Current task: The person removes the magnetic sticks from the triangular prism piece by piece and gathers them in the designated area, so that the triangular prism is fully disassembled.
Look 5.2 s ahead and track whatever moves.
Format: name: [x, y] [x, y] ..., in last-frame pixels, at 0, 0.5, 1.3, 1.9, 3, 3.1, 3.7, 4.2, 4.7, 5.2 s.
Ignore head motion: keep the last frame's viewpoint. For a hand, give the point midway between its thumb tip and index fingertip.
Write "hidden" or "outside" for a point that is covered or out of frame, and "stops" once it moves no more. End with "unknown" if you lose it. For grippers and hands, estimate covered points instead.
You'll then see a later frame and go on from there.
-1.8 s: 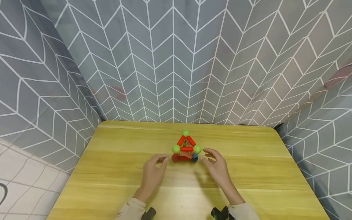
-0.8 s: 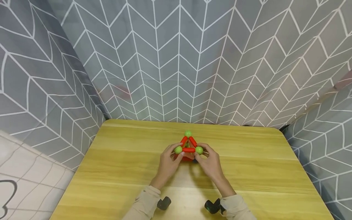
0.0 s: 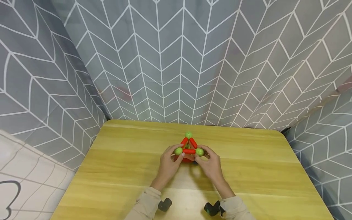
green magnetic ball: [200, 152] [199, 151] [199, 152] [199, 152] [204, 147] [205, 147] [204, 153] [202, 153] [199, 152] [199, 155]
right hand: [194, 152] [194, 152] [193, 152] [193, 151] [200, 146] [201, 146] [200, 153] [199, 153] [197, 151] [197, 150]

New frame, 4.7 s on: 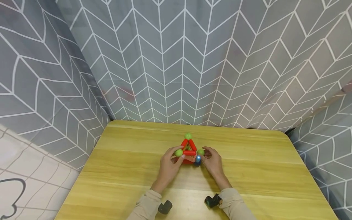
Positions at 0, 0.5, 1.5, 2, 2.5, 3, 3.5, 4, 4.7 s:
magnetic stick-and-ball prism: [188, 152] [188, 152] [188, 152] [188, 152] [187, 153] [185, 153] [185, 155] [185, 159] [184, 159]
red magnetic stick: [193, 145] [193, 145] [193, 145] [193, 145] [192, 146] [190, 148] [191, 151] [191, 158] [188, 158]
red magnetic stick: [189, 153] [189, 153] [189, 153] [189, 153] [189, 154] [186, 155] [184, 157] [182, 161] [178, 160]
right hand: [199, 152] [199, 150] [203, 149] [203, 144] [203, 143] [202, 146] [198, 146] [193, 148] [191, 151]

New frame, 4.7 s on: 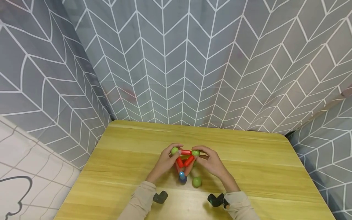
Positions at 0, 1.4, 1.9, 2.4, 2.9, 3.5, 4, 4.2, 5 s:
right hand: [192, 154] [192, 158] [192, 158] [193, 159] [193, 159] [192, 159] [184, 166] [185, 166] [186, 161]

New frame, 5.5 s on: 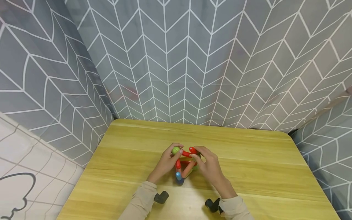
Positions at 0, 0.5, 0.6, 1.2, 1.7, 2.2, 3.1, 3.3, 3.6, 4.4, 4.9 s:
red magnetic stick: [194, 150] [204, 148] [206, 152] [209, 160] stops
red magnetic stick: [178, 165] [178, 162] [177, 161] [180, 164] [183, 161] [183, 161] [185, 160] [187, 159] [188, 160] stops
left hand: [182, 150] [178, 148] [177, 147] [176, 155] [179, 155] [179, 159] [183, 159] stops
right hand: [190, 154] [201, 151] [203, 153] [205, 161] [204, 161] [203, 153] [184, 159] [182, 162] [181, 163] [179, 162] [177, 163]

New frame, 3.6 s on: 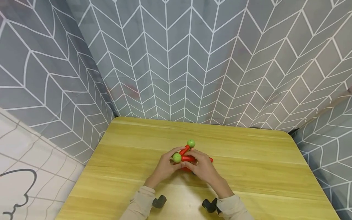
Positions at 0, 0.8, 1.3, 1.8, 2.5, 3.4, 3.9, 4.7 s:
red magnetic stick: [188, 159] [187, 160] [186, 160] [187, 161] [188, 160] [209, 156] stops
left hand: [185, 157] [184, 156] [183, 157] [184, 157] [183, 157] [182, 155] [179, 154] [177, 153]
right hand: [181, 161] [179, 161] [178, 161] [178, 161] [179, 160] [201, 154] [206, 153] [206, 153]

